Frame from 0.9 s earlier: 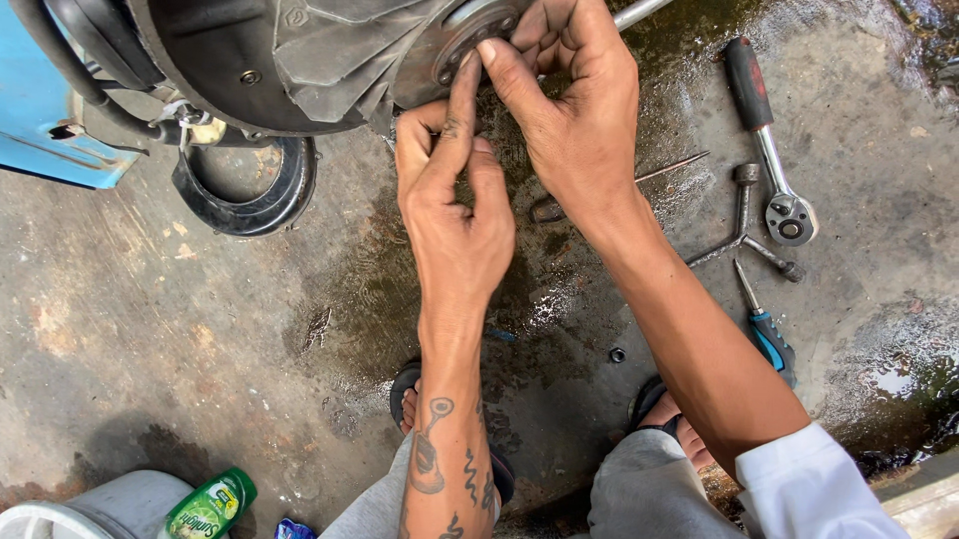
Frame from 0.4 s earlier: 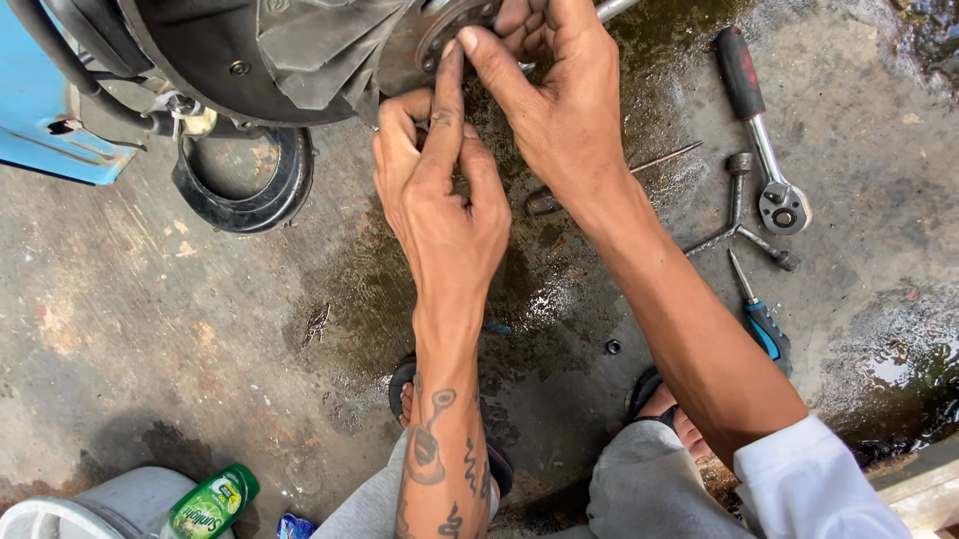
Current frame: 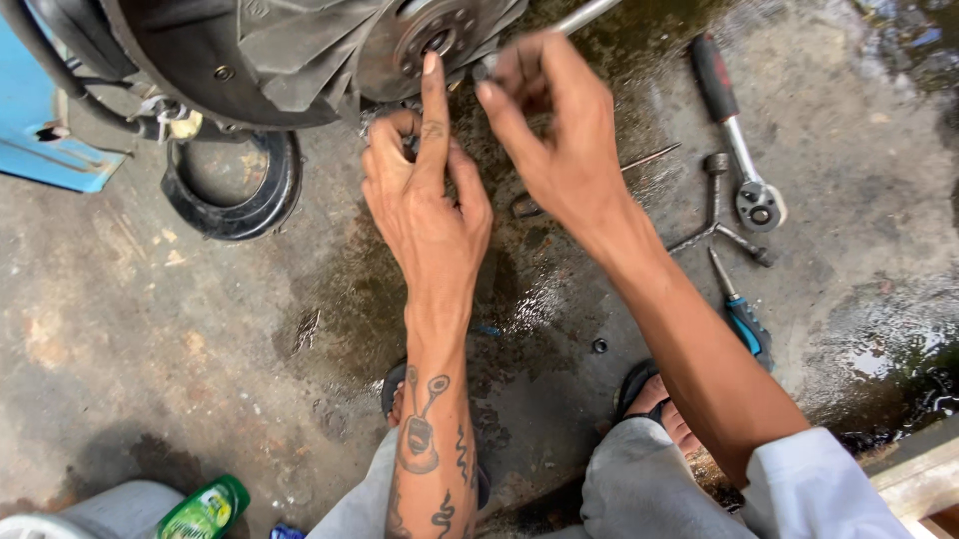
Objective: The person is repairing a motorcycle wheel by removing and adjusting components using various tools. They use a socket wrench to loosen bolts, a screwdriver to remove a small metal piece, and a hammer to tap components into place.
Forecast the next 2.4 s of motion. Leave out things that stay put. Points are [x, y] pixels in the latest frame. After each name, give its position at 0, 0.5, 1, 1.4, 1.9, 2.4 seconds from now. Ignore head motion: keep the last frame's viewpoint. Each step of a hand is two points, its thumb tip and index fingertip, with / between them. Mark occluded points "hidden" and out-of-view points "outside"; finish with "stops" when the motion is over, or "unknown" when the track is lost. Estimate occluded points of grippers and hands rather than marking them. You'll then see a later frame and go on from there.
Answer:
left hand: [445, 144]/[426, 67] [459, 138]/[427, 69] [478, 144]/[431, 62] [484, 140]/[429, 67] [497, 164]/[435, 75] [554, 247]/[554, 221]
right hand: [483, 84]/[500, 77] [489, 122]/[452, 52] [488, 132]/[444, 46] [488, 114]/[442, 52] [488, 115]/[443, 48] [674, 239]/[670, 212]

